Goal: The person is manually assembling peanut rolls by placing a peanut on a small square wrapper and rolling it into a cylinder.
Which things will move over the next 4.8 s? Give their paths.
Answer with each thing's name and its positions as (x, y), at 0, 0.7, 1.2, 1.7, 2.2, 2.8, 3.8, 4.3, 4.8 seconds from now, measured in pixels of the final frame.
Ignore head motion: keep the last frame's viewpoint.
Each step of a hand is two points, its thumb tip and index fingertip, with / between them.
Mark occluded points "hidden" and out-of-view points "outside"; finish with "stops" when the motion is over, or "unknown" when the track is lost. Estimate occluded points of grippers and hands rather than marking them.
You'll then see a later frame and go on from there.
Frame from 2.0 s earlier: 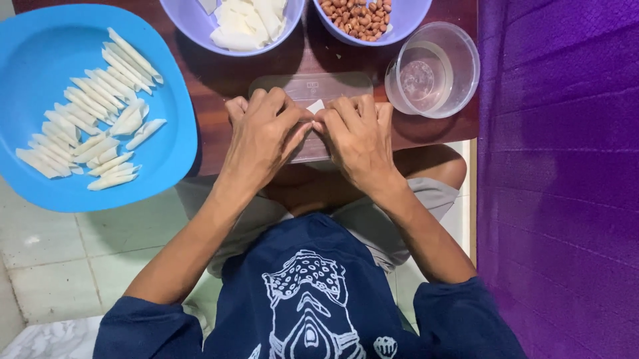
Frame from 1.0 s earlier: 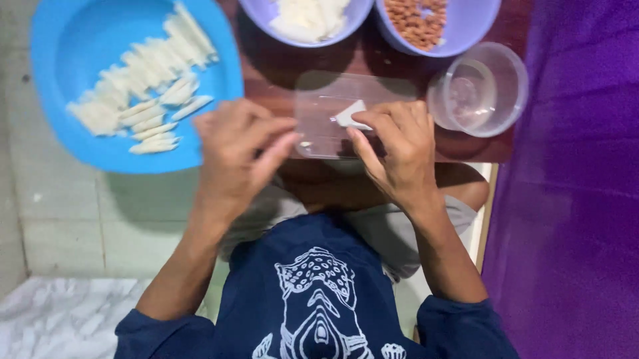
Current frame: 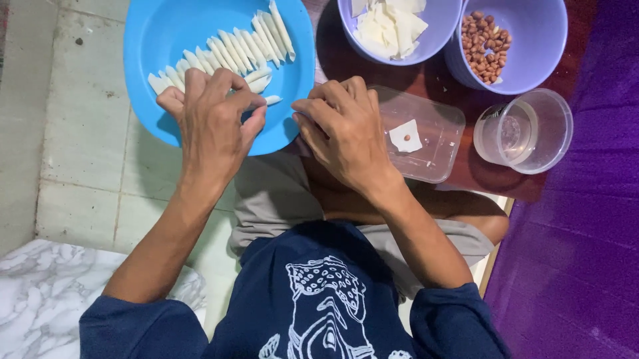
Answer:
white square wrapper: (405, 137) (405, 137) (415, 136) (526, 65) hidden hidden hidden hidden hidden
white pastry wrapper: (268, 101) (362, 156) (389, 128) (405, 124) (393, 117) (401, 134) (399, 142) (400, 141) (389, 144)
left hand: (263, 107)/(261, 102) (352, 172)/(359, 165) (383, 142)/(389, 136) (398, 142)/(406, 131) (390, 134)/(399, 119) (416, 148)/(423, 124) (413, 152)/(407, 144) (404, 149)/(405, 146) (403, 150)/(397, 150)
right hand: (298, 117)/(295, 106) (430, 135)/(431, 119) (416, 144)/(410, 141) (523, 76)/(522, 65) (450, 73)/(457, 48) (417, 141)/(417, 125) (416, 159)/(421, 144) (412, 163)/(414, 156) (413, 157)/(412, 151)

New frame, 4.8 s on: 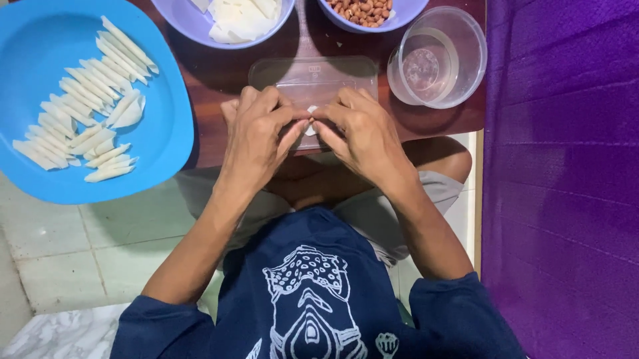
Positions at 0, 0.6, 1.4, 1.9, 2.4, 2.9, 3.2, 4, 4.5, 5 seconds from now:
white pastry wrapper: (312, 119) (316, 107) (327, 95) stops
white pastry wrapper: (130, 112) (130, 112) (130, 112) (129, 118) (269, 124) (286, 108) (292, 107) (291, 118) stops
reddish-brown peanut: hidden (325, 110) (328, 96) stops
left hand: (308, 122)/(303, 123) (315, 125)/(311, 123) (137, 136)/(117, 111) (131, 125)/(119, 115) (269, 134)/(267, 126) (284, 119)/(284, 111) (284, 109)/(287, 106) (283, 126)/(287, 124) (293, 125)/(290, 126) (294, 127)/(292, 126)
right hand: (316, 126)/(313, 120) (326, 114)/(323, 110) (195, 127)/(173, 118) (162, 128)/(146, 118) (290, 123)/(284, 110) (319, 105)/(317, 102) (313, 118)/(308, 110) (301, 126)/(299, 126) (296, 126)/(296, 116) (300, 128)/(296, 122)

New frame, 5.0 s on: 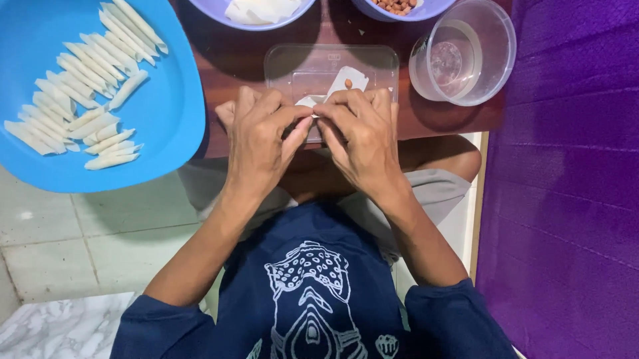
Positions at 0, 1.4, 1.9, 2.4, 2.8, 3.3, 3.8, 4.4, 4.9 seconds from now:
white pastry wrapper: (310, 104) (312, 103) (308, 112) (315, 123) (308, 118) (318, 116) (309, 121) (314, 140) (315, 130)
left hand: (313, 116)/(310, 115) (313, 116)/(307, 114) (318, 120)/(313, 115) (316, 126)/(310, 119) (321, 125)/(314, 110) (321, 121)/(317, 109) (323, 136)/(304, 123) (338, 158)/(306, 134) (322, 134)/(321, 118)
right hand: (319, 117)/(314, 111) (316, 106)/(321, 109) (318, 111)/(314, 112) (322, 120)/(313, 126) (322, 126)/(300, 118) (336, 119)/(296, 115) (326, 130)/(308, 118) (326, 140)/(305, 136) (314, 128)/(302, 128)

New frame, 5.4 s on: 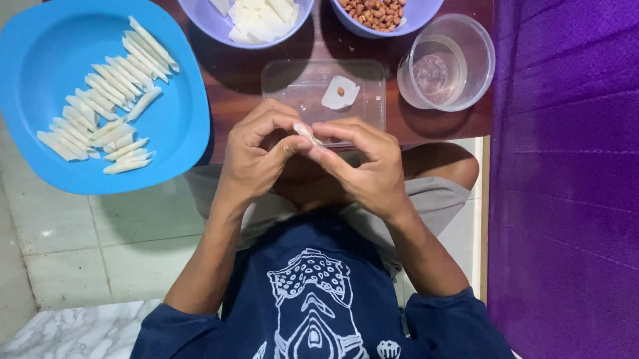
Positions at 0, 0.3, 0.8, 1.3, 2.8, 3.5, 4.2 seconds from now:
white pastry wrapper: (307, 135) (305, 131) (309, 123) (312, 112) (304, 105) stops
left hand: (314, 138)/(311, 131) (316, 138)/(312, 131) (304, 126)/(299, 99) (299, 128)/(292, 93) (297, 130)/(271, 98) (298, 129)/(273, 100) (299, 128)/(267, 96)
right hand: (309, 152)/(313, 128) (314, 143)/(316, 130) (325, 123)/(320, 118) (311, 129)/(311, 115) (308, 124)/(307, 116) (307, 127)/(304, 122) (309, 129)/(302, 122)

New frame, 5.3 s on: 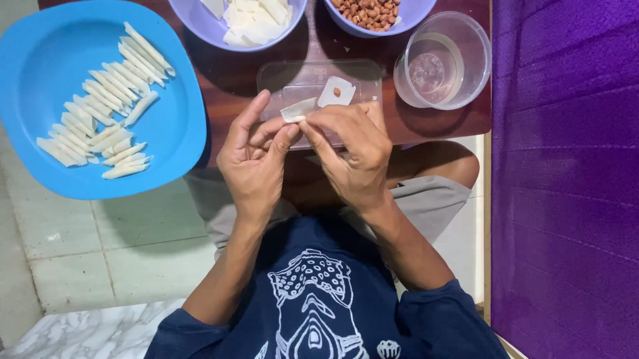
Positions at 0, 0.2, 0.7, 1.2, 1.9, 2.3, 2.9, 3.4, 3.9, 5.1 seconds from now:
white pastry wrapper: (298, 111) (297, 109) (295, 109) (295, 114) (296, 133) (310, 141) (285, 126) (295, 119) (332, 113) (390, 118)
left hand: (292, 129)/(263, 95) (292, 129)/(262, 93) (291, 130)/(259, 93) (292, 131)/(257, 94) (304, 143)/(284, 108) (305, 143)/(313, 127) (287, 128)/(286, 128) (297, 122)/(287, 112) (339, 123)/(319, 98) (387, 129)/(369, 76)
right hand: (302, 121)/(303, 118) (303, 118)/(300, 114) (301, 119)/(300, 113) (303, 122)/(303, 120) (301, 153)/(296, 143) (312, 144)/(310, 153) (317, 130)/(309, 130) (314, 123)/(318, 104) (354, 123)/(364, 103) (409, 142)/(403, 120)

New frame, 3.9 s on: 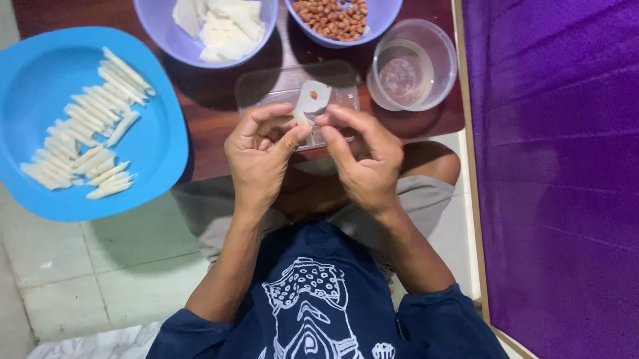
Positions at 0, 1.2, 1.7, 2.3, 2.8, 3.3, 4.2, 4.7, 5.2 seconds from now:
white pastry wrapper: (302, 120) (357, 119) (356, 122) (344, 117) (334, 111) (329, 111) (290, 153) (270, 160) (266, 165)
left hand: (310, 129)/(289, 107) (355, 130)/(334, 82) (354, 132)/(333, 91) (341, 126)/(320, 85) (329, 118)/(307, 81) (329, 119)/(301, 82) (310, 170)/(298, 149) (278, 177)/(271, 159) (280, 174)/(270, 150)
right hand: (322, 127)/(329, 107) (378, 141)/(369, 120) (375, 149)/(363, 130) (362, 132)/(350, 113) (352, 141)/(342, 117) (354, 128)/(339, 110) (304, 163)/(295, 156) (277, 169)/(276, 162) (271, 166)/(268, 161)

